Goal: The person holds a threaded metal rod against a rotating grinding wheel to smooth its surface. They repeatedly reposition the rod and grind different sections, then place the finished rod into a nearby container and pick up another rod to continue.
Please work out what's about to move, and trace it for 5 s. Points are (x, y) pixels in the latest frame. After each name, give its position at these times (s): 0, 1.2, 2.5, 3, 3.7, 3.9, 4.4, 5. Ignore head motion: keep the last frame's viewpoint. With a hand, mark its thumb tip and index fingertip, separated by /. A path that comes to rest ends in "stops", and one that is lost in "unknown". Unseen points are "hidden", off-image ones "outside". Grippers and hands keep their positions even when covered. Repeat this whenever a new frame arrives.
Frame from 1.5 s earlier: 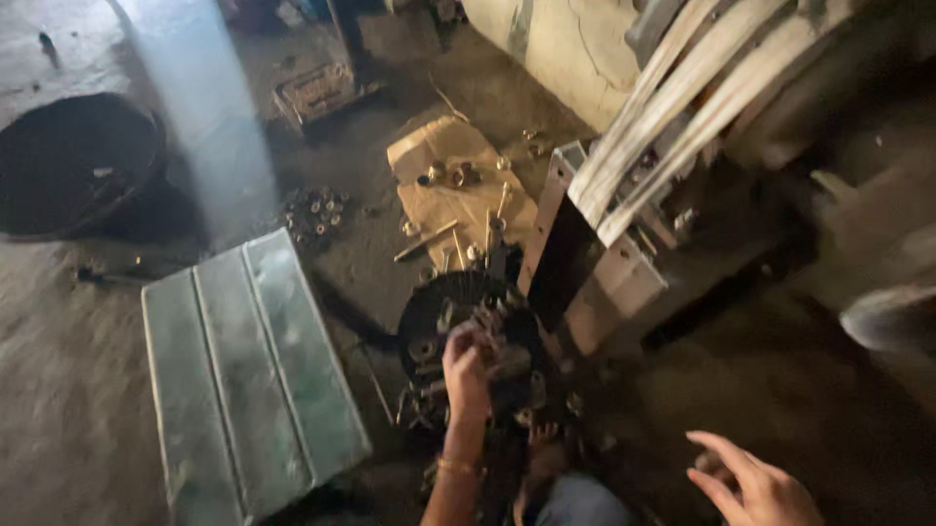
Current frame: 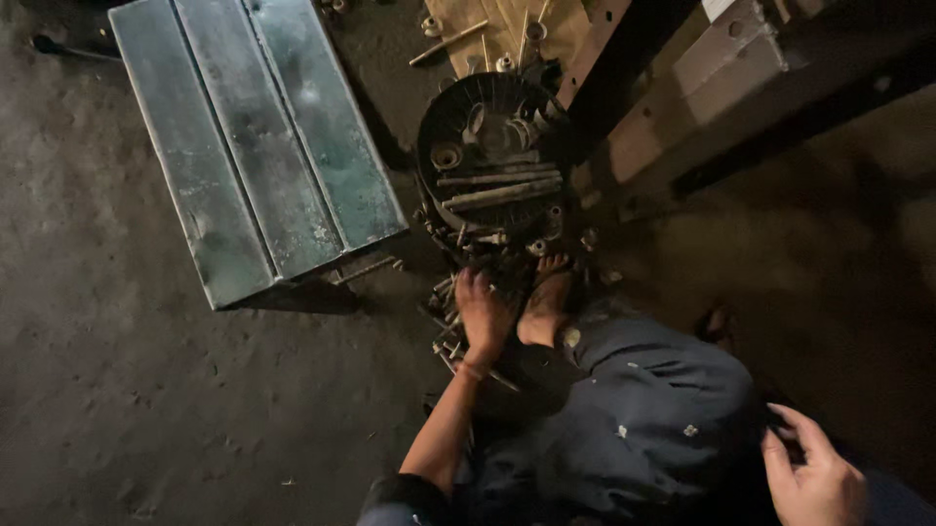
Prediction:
threaded metal rod: hidden (788, 202) (909, 140) (880, 114) (887, 149) (878, 122) (868, 102) (872, 110)
short dark rod holder: (787, 438) (880, 253) outside outside outside outside outside outside
left hand: (498, 275)/(482, 247) (759, 208)/(800, 191) (842, 34)/(855, 22) outside (839, 20)/(831, 36) outside/(825, 9) outside outside
right hand: (762, 425)/(775, 406) (865, 276)/(853, 237) outside (931, 228)/outside (916, 262)/outside (915, 232)/outside (905, 204)/outside (924, 214)/outside

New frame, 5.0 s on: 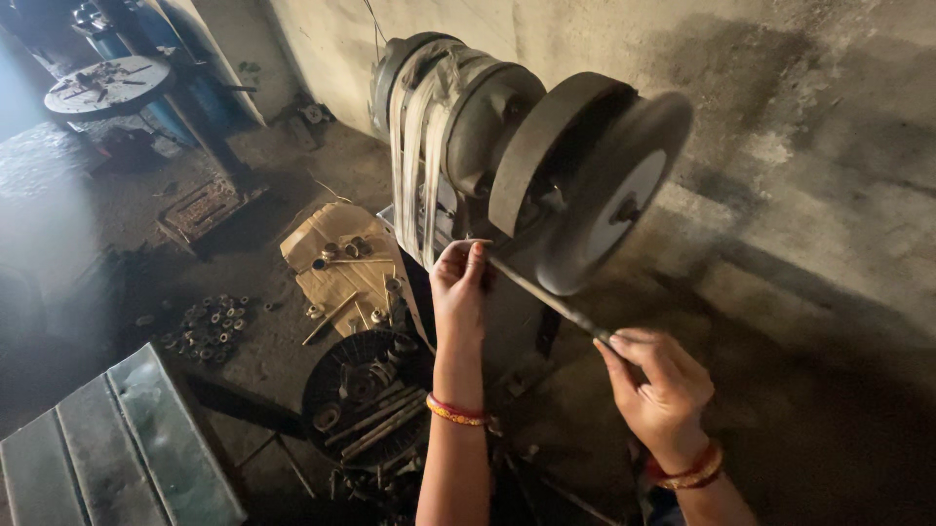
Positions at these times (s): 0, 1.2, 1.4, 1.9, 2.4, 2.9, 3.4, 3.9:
threaded metal rod: (541, 294) (535, 290) (536, 289) (581, 319) (538, 292) (567, 307) (563, 306) (523, 284)
short dark rod holder: (620, 351) (616, 337) (617, 337) (676, 387) (620, 344) (655, 367) (655, 365) (607, 326)
left hand: (479, 242)/(487, 245) (476, 243)/(488, 242) (479, 242)/(488, 242) (518, 267)/(523, 271) (478, 245)/(487, 245) (507, 258)/(513, 261) (496, 263)/(502, 262) (466, 257)/(474, 249)
right hand: (600, 342)/(619, 340) (597, 326)/(601, 332) (598, 329)/(603, 333) (658, 374)/(659, 376) (611, 336)/(606, 335) (649, 360)/(639, 358) (642, 352)/(637, 356) (594, 318)/(592, 322)

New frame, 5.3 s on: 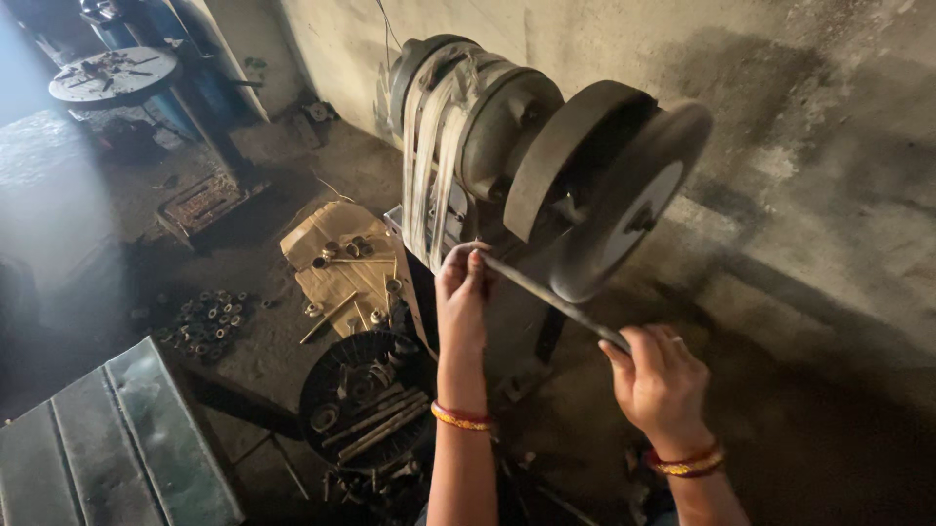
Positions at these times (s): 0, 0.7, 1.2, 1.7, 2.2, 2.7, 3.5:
threaded metal rod: (538, 291) (556, 303) (558, 304) (575, 315) (533, 290) (591, 321) (538, 293)
short dark rod holder: (619, 342) (637, 358) (645, 358) (666, 378) (617, 325) (688, 378) (624, 336)
left hand: (478, 249)/(489, 249) (495, 255)/(500, 259) (494, 258)/(499, 262) (515, 262)/(517, 272) (470, 256)/(478, 259) (526, 273)/(529, 286) (475, 254)/(483, 257)
right hand: (605, 339)/(624, 334) (622, 358)/(652, 353) (625, 355)/(652, 359) (645, 372)/(683, 382) (608, 321)/(609, 341) (681, 369)/(681, 386) (622, 328)/(625, 358)

